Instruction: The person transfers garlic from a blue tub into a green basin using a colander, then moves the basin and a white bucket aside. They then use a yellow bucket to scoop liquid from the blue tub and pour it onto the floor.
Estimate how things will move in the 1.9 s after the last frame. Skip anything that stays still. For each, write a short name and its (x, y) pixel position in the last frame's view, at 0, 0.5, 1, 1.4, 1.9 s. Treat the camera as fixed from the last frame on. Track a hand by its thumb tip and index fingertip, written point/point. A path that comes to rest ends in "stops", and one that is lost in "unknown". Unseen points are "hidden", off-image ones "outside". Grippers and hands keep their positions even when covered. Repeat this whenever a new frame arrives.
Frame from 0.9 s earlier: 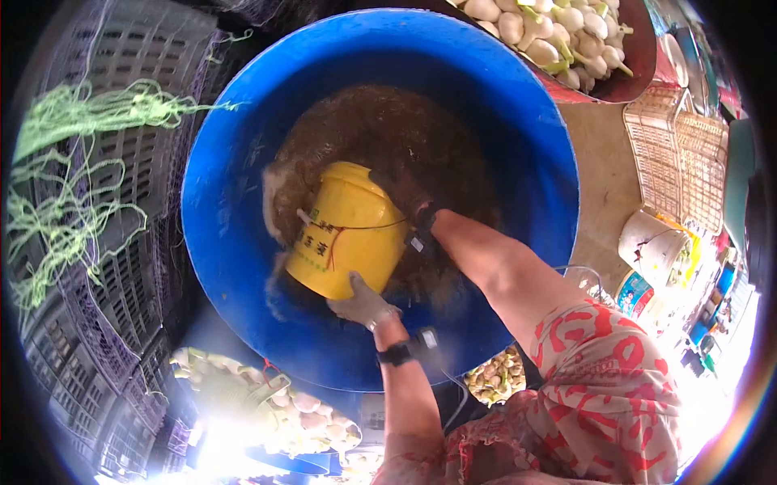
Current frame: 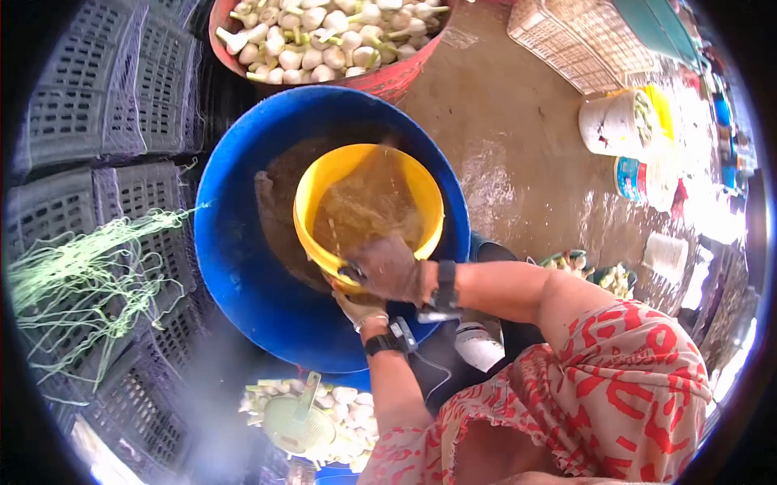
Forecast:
yellow plastic bucket: (368, 216) (497, 242) (625, 197) (636, 206) (658, 173)
left hand: (332, 287)/(344, 268) (367, 354)/(383, 324) (588, 170)/(566, 177) (642, 197)/(628, 194) (657, 196)/(642, 164)
right hand: (351, 273)/(357, 262) (559, 399)/(568, 380) (658, 206)/(651, 205) (643, 223)/(636, 225) (666, 203)/(655, 199)

